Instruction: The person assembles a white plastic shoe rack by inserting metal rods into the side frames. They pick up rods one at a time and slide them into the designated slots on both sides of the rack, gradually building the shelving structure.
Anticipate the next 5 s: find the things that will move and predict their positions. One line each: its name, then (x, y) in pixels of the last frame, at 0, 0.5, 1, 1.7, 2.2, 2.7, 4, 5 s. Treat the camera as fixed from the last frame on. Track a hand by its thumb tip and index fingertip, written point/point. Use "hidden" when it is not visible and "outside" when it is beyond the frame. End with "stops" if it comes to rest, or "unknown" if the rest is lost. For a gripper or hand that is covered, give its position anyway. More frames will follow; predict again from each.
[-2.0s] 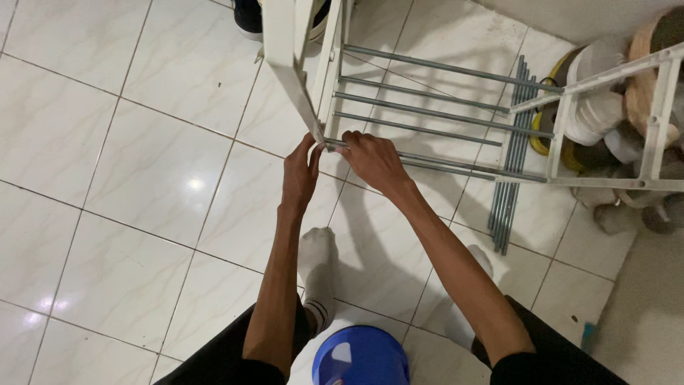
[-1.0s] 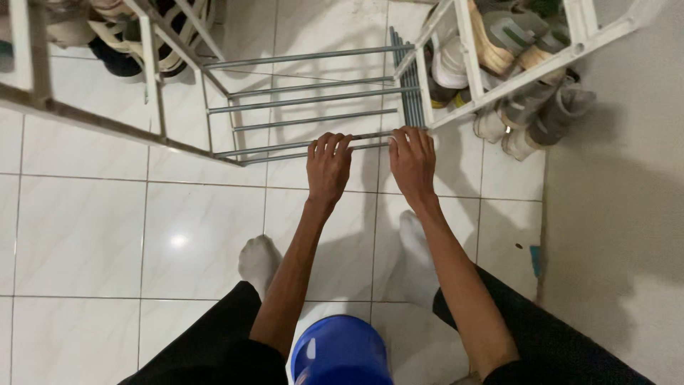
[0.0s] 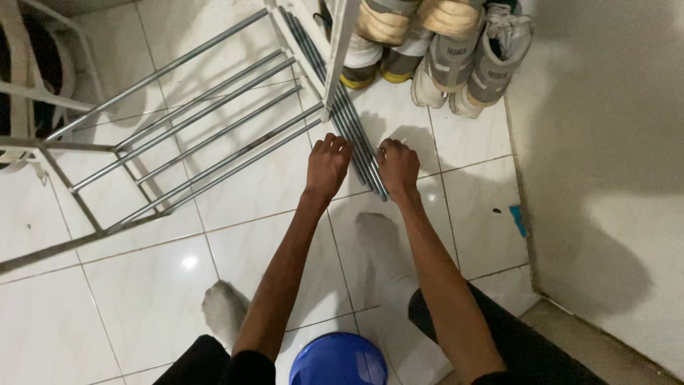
gray metal rod: hidden hidden (398, 133) (472, 159) (440, 152) (327, 149) (216, 141) (212, 162)
left hand: (343, 154)/(348, 146) (355, 147)/(362, 139) (370, 143)/(383, 123) (429, 152)/(433, 149) (387, 152)/(392, 146) (269, 164)/(270, 156) (59, 236)/(16, 242) (89, 247)/(52, 242)
right hand: (382, 149)/(384, 151) (378, 153)/(380, 148) (427, 156)/(421, 147) (522, 173)/(518, 166) (457, 158)/(468, 155) (339, 154)/(345, 142) (183, 163)/(175, 148) (169, 196)/(170, 174)

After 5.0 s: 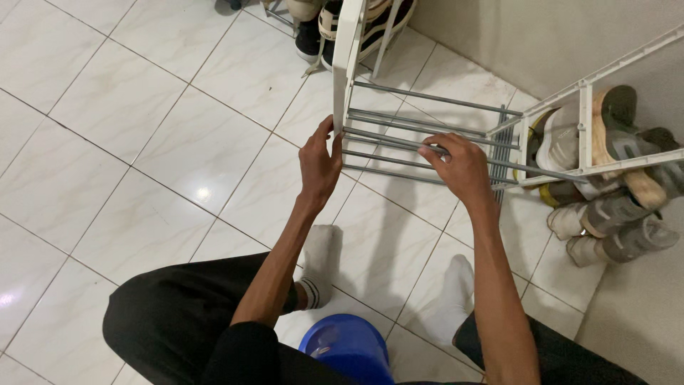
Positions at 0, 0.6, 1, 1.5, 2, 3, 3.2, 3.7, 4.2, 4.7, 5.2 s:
gray metal rod: (463, 155) (456, 158) (455, 166) (453, 164) (449, 156) (452, 158) (455, 157) (449, 158) (446, 160) (445, 157) (451, 159)
left hand: (342, 135)/(337, 116) (340, 142)/(331, 125) (340, 141)/(332, 130) (340, 144)/(331, 133) (338, 145)/(332, 131) (334, 144)/(329, 131) (334, 142)/(328, 132) (336, 144)/(325, 134) stops
right hand: (420, 150)/(428, 141) (412, 151)/(421, 149) (410, 157)/(418, 158) (402, 156)/(412, 158) (362, 147)/(365, 138) (354, 145)/(358, 137) (352, 144)/(357, 136) (350, 146)/(355, 137) (348, 146)/(351, 143) (346, 148)/(350, 140) (345, 144)/(346, 144)

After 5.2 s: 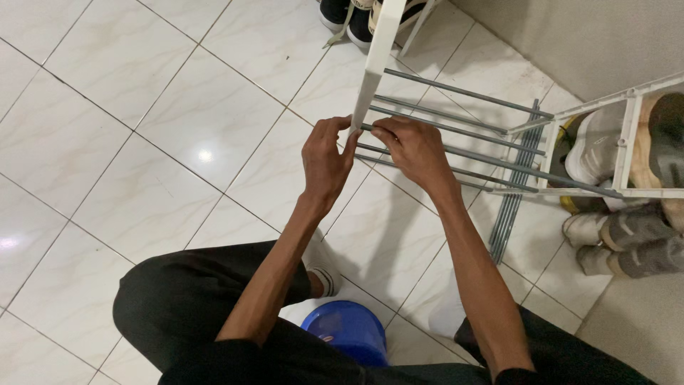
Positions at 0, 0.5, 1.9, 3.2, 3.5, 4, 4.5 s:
gray metal rod: (491, 160) (488, 164) (452, 128) (453, 137) (460, 124) (467, 120) (467, 120)
white plastic shoe rack with metal rods: (457, 135) (456, 136) (454, 109) (456, 113) (464, 105) (454, 108) (454, 108)
left hand: (358, 132)/(351, 121) (358, 132)/(349, 122) (586, 171)/(607, 166) (616, 174)/(613, 162) (617, 182)/(612, 160) (586, 196)/(596, 188) (532, 211)/(544, 205)
right hand: (373, 130)/(373, 129) (376, 135)/(377, 127) (615, 179)/(643, 169) (622, 181)/(658, 164) (620, 181)/(655, 166) (553, 215)/(555, 208) (498, 231)/(501, 232)

